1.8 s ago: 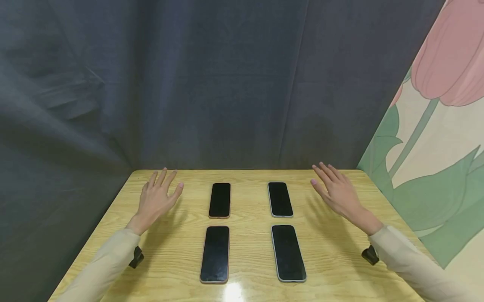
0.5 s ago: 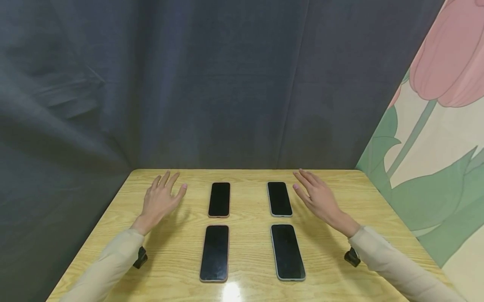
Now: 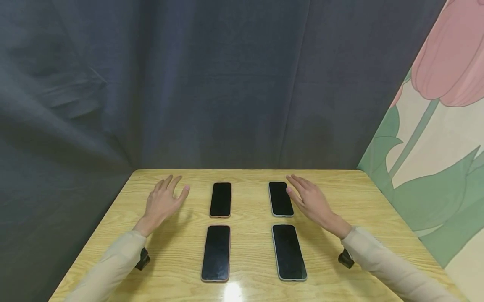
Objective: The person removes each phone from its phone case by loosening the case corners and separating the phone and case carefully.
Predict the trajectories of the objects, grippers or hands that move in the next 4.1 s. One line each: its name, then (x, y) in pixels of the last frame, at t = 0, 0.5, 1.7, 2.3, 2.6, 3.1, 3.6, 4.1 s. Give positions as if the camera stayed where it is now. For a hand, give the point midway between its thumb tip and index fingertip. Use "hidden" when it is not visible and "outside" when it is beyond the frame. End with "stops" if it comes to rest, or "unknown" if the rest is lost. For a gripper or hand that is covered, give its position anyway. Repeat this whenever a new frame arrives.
left hand: (189, 182) (192, 184) (197, 186) (200, 188) (202, 188) (207, 193) (214, 199) (219, 198)
right hand: (293, 184) (286, 185) (264, 196) (251, 204) (245, 205) (238, 212) (233, 219) (233, 218)

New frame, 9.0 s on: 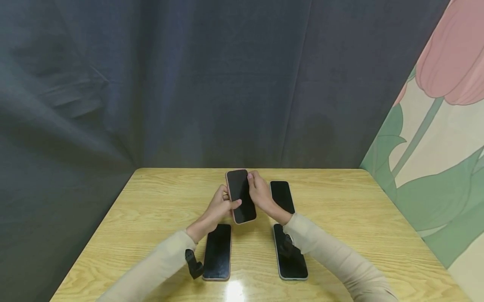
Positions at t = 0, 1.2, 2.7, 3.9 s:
black smartphone with dark blue edges: (241, 196) (239, 197) (229, 191) (234, 190)
pink phone case: (241, 197) (239, 198) (229, 192) (234, 191)
left hand: (242, 198) (240, 199) (229, 192) (234, 192)
right hand: (253, 176) (252, 179) (245, 191) (254, 199)

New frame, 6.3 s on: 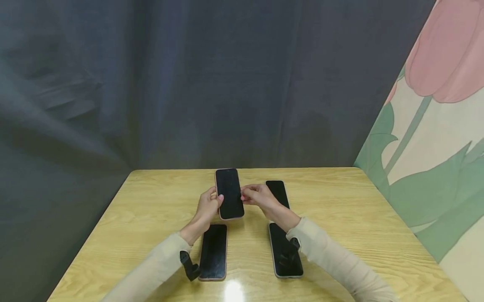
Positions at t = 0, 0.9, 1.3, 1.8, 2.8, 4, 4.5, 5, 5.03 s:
black smartphone with dark blue edges: (229, 194) (230, 192) (232, 191) (230, 192) (239, 190) (241, 197) stops
pink phone case: (229, 195) (230, 193) (232, 193) (229, 193) (221, 196) (214, 196) stops
left hand: (229, 191) (230, 190) (232, 190) (229, 191) (221, 195) (211, 194) stops
right hand: (247, 191) (246, 190) (243, 188) (244, 188) (251, 188) (254, 194) stops

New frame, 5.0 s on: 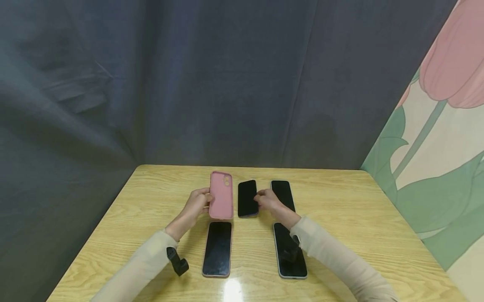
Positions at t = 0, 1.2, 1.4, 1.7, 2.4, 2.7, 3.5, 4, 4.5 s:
right hand: (262, 195) (261, 198) (263, 199) (267, 201) (268, 203) (270, 202) (285, 195) (292, 197) (287, 198)

